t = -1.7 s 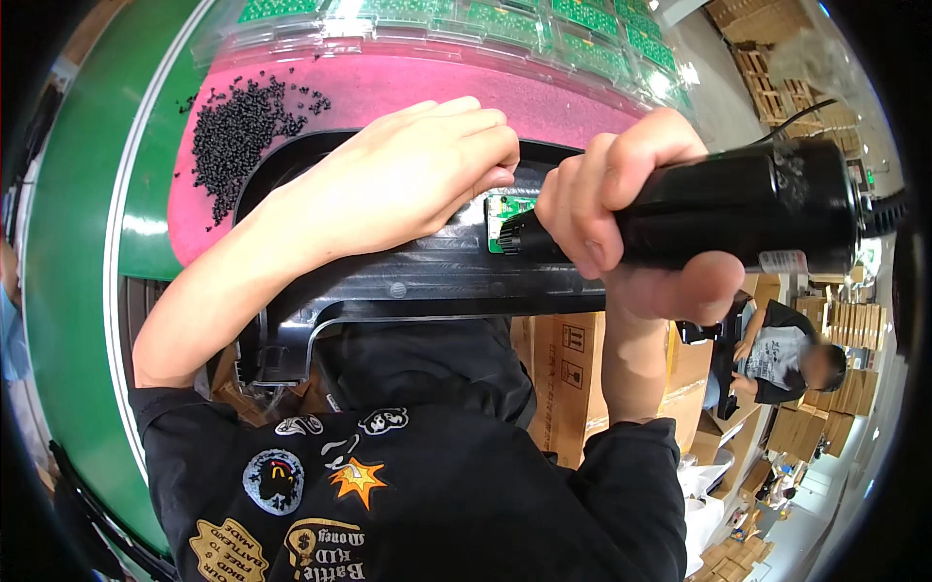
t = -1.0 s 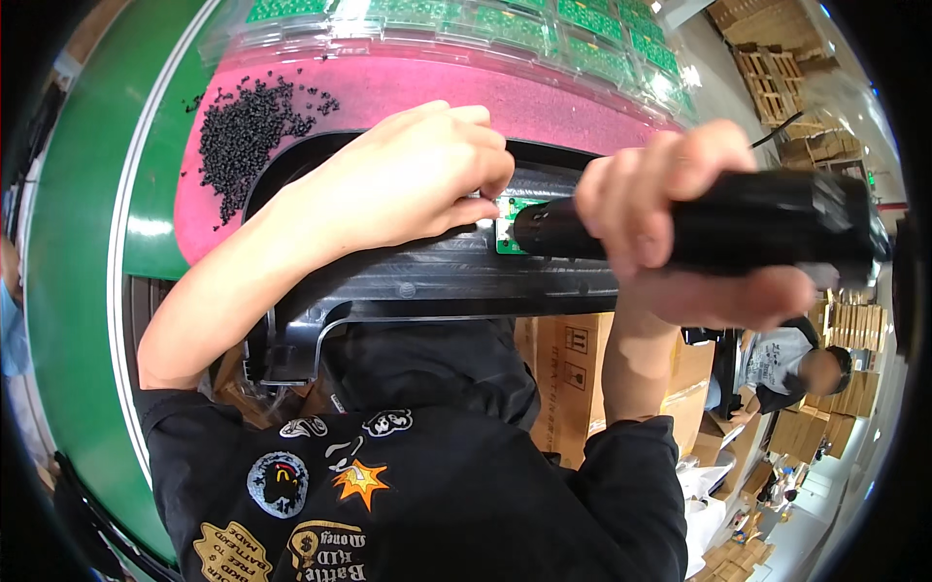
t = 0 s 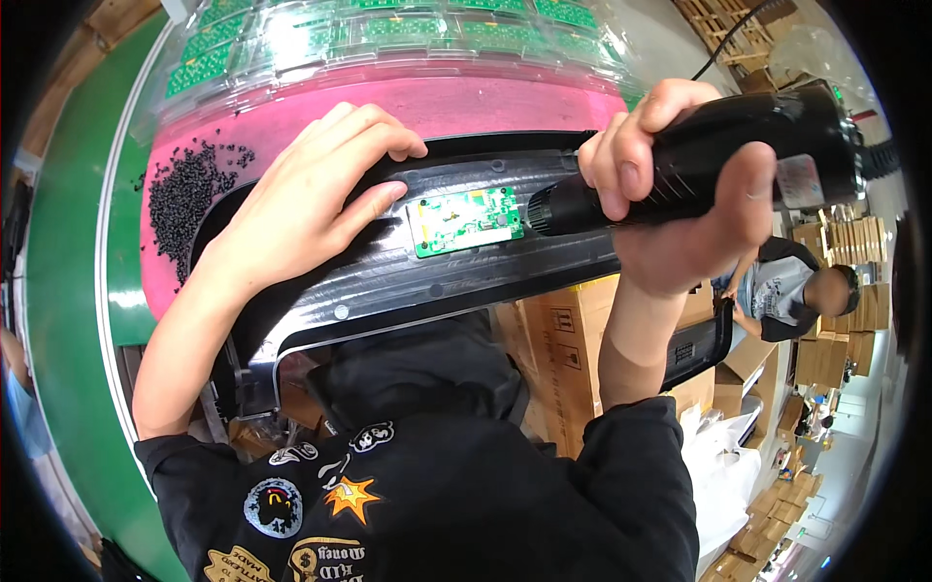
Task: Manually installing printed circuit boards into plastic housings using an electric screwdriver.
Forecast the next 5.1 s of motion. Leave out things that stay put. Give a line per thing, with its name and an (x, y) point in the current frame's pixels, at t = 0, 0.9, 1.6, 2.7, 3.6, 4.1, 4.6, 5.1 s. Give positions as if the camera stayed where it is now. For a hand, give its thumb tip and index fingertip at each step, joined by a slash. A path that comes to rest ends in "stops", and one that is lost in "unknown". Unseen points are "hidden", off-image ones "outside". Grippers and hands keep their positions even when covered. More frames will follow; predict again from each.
black electric screwdriver: (692, 163) (613, 142) (562, 72) (535, 101) stops
black plastic housing with circuit board: (444, 244) (444, 244) (450, 219) (41, 388) (54, 411) stops
black plastic housing: (696, 346) (696, 346) (696, 346) (684, 347) (499, 241) (430, 213) stops
green circuit board: hidden hidden outside outside outside outside outside (461, 57)
left hand: (389, 189)/(413, 147) (308, 177)/(311, 126) (273, 339)/(284, 325) (76, 421)/(72, 389) (277, 249)/(282, 180) (242, 290)/(224, 242) (220, 295)/(208, 292) (362, 148)/(373, 48)
right hand: (793, 167)/(645, 104) (615, 151)/(576, 124) (616, 65)/(604, 64) (658, 329)/(667, 348) (650, 330)/(652, 326) (408, 25)/outside outside (515, 73)/outside

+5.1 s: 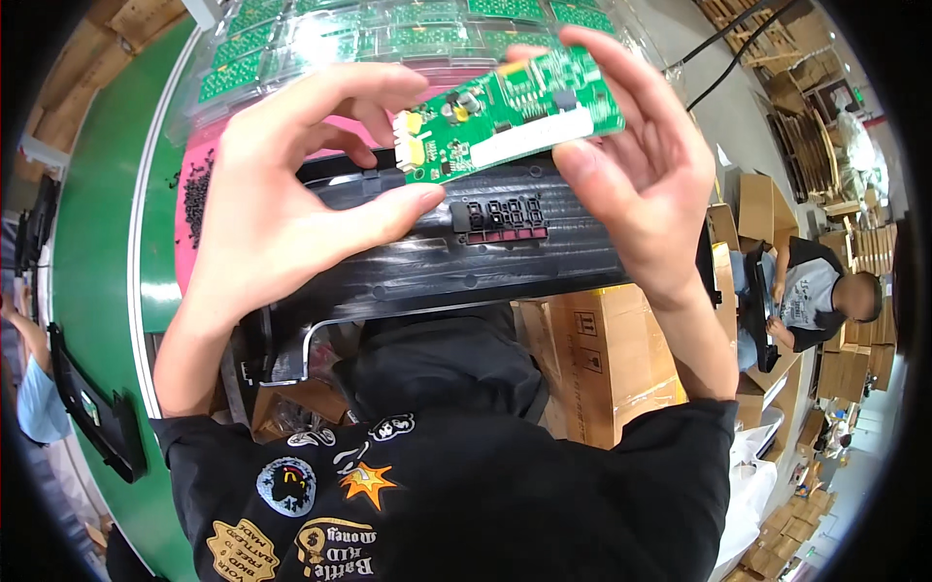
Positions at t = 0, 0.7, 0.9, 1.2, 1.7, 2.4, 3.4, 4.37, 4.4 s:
black electric screwdriver: (572, 121) (572, 121) (572, 121) (572, 121) (572, 121) (538, 22) (557, 77) (550, 67) (561, 72)
green circuit board: (510, 113) (494, 205) (491, 207) (495, 206) (478, 177) stops
left hand: (415, 195)/(421, 93) (448, 234)/(460, 177) (445, 235)/(455, 177) (452, 235)/(457, 170) (276, 150)/(284, 124) (280, 127)/(287, 111) (426, 154)/(428, 137) (418, 140)/(428, 123) (420, 136)/(427, 120)
right hand: (562, 141)/(570, 30) (542, 233)/(541, 178) (538, 232)/(539, 177) (544, 231)/(541, 170) (641, 105)/(647, 74) outside (787, 109)/(675, 22) (680, 44)/(570, 16) (678, 45)/(578, 21)

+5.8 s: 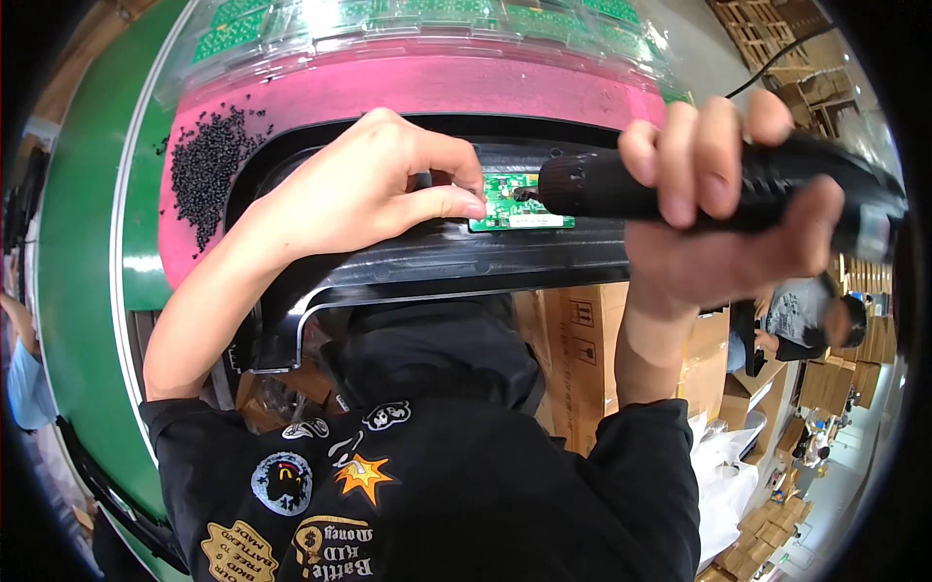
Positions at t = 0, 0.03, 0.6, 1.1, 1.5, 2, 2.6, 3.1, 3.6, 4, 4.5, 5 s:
black electric screwdriver: (706, 186) (710, 196) (688, 213) (691, 204) (660, 121) (618, 69) (694, 184) (695, 210) (658, 178) (679, 223) (732, 262) (740, 203)
left hand: (470, 210)/(468, 197) (469, 210)/(466, 196) (450, 211)/(451, 189) (447, 201)/(446, 183) (434, 184)/(429, 172) (433, 189)/(425, 175) (465, 209)/(460, 184) (462, 218)/(469, 201) (449, 182)/(455, 165) (444, 221)/(441, 192) (463, 242)/(478, 188) (643, 247)/outside
right hand: (836, 209)/(758, 117) (853, 241)/(783, 133) (873, 336)/(818, 175) (854, 274)/(780, 139) (669, 78)/(618, 67) (549, 47)/(518, 55) (884, 282)/(779, 118) (786, 264)/(634, 140) (602, 233)/(540, 142) (744, 301)/(592, 141) (872, 416)/(861, 269) (765, 181)/(715, 154)

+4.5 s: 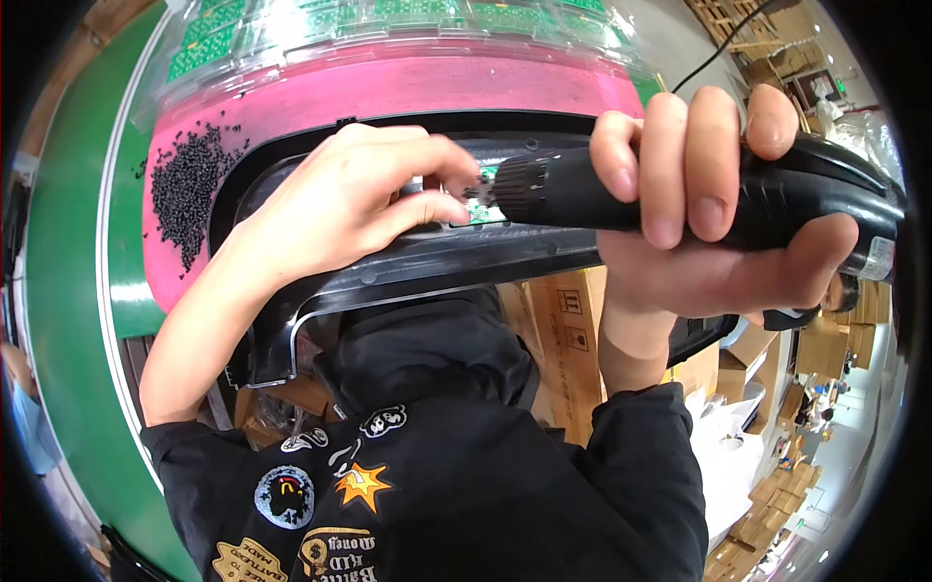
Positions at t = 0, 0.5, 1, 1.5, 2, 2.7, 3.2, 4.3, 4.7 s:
black electric screwdriver: (692, 189) (698, 155) (696, 166) (677, 137) (614, 90) (557, 75) stops
black plastic housing: (444, 233) (444, 233) (444, 233) (444, 233) (444, 233) (405, 166) hidden (48, 408) (48, 408)
black plastic housing: (699, 338) (699, 338) (699, 338) (699, 338) (699, 338) (699, 338) (709, 328) (581, 231) (462, 212)
green circuit board: (485, 199) (485, 199) (485, 199) (485, 199) (485, 199) (369, 168) hidden (31, 414) (31, 414)
left hand: (448, 218)/(459, 167) (610, 190)/outside unknown
right hand: (863, 302)/(801, 154) (716, 127)/(669, 114) (695, 141)/(657, 120) (667, 126)/(631, 106) (660, 50)/(646, 52) (728, 216)/(753, 224) (646, 295)/(662, 317) (684, 322)/(690, 316) (597, 200)/(614, 173)

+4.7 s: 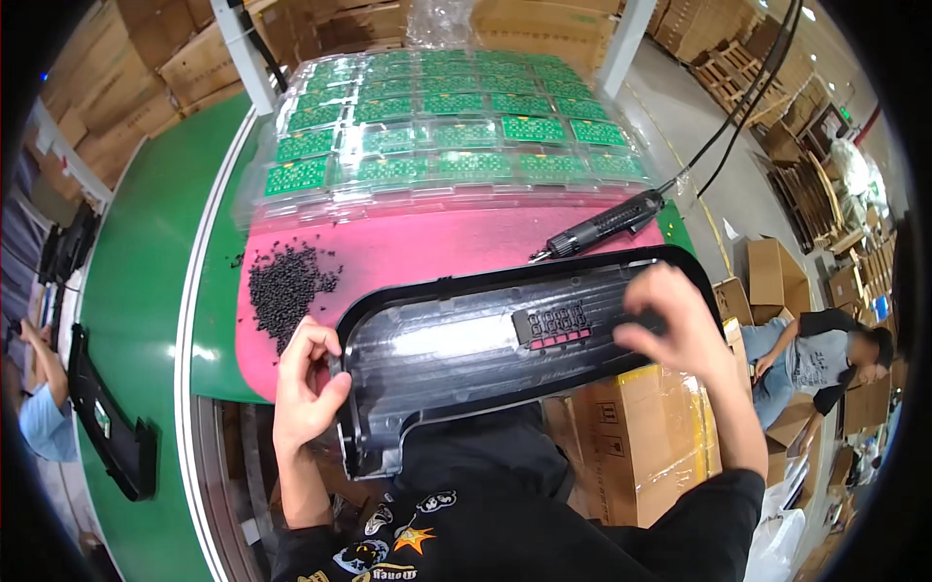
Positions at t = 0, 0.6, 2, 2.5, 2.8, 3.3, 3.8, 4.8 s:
black electric screwdriver: (601, 227) (601, 227) (601, 227) (601, 227) (601, 227) (581, 202) (574, 147) (580, 242)
black plastic housing: (517, 342) (487, 322) stops
green circuit board: (533, 129) (518, 121) (509, 303) (504, 299) (505, 296) (502, 293) (504, 291) (496, 283)
left hand: (342, 370)/(334, 357) (315, 359)/(295, 361) (464, 328)/(473, 278) (459, 323)/(468, 275) (457, 322)/(467, 270) (457, 325)/(470, 263) (465, 318)/(473, 259) (461, 337)/(480, 363)
right hand: (623, 326)/(635, 302) (538, 132)/(519, 90) (543, 321)/(544, 273) (539, 317)/(542, 268) (539, 317)/(541, 262) (623, 175)/(625, 166) (588, 103)/(571, 111) (730, 223)/(643, 182)

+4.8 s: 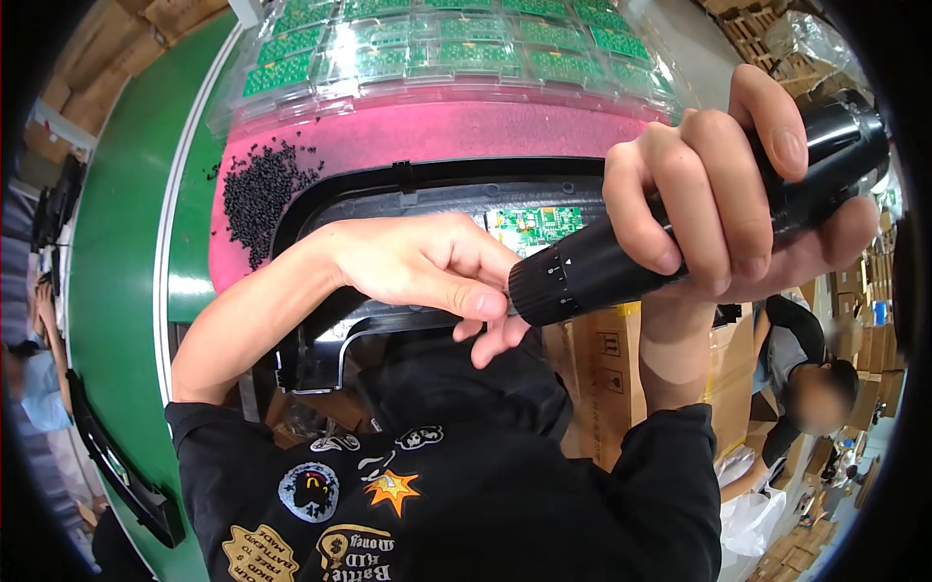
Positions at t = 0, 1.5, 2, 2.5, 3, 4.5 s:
black electric screwdriver: (692, 218) (688, 269) (696, 274) (714, 240) (707, 156) (656, 216)
left hand: (503, 311)/(519, 338) (513, 245)/(518, 231) (509, 237)/(521, 228) (500, 216)/(497, 218) (495, 236)/(488, 222) (503, 238)/(502, 220)
right hand: (867, 261)/(806, 177) (842, 434)/(835, 253) (822, 461)/(833, 282) (849, 379)/(800, 200) (743, 122)/(670, 106) (849, 308)/(752, 175)

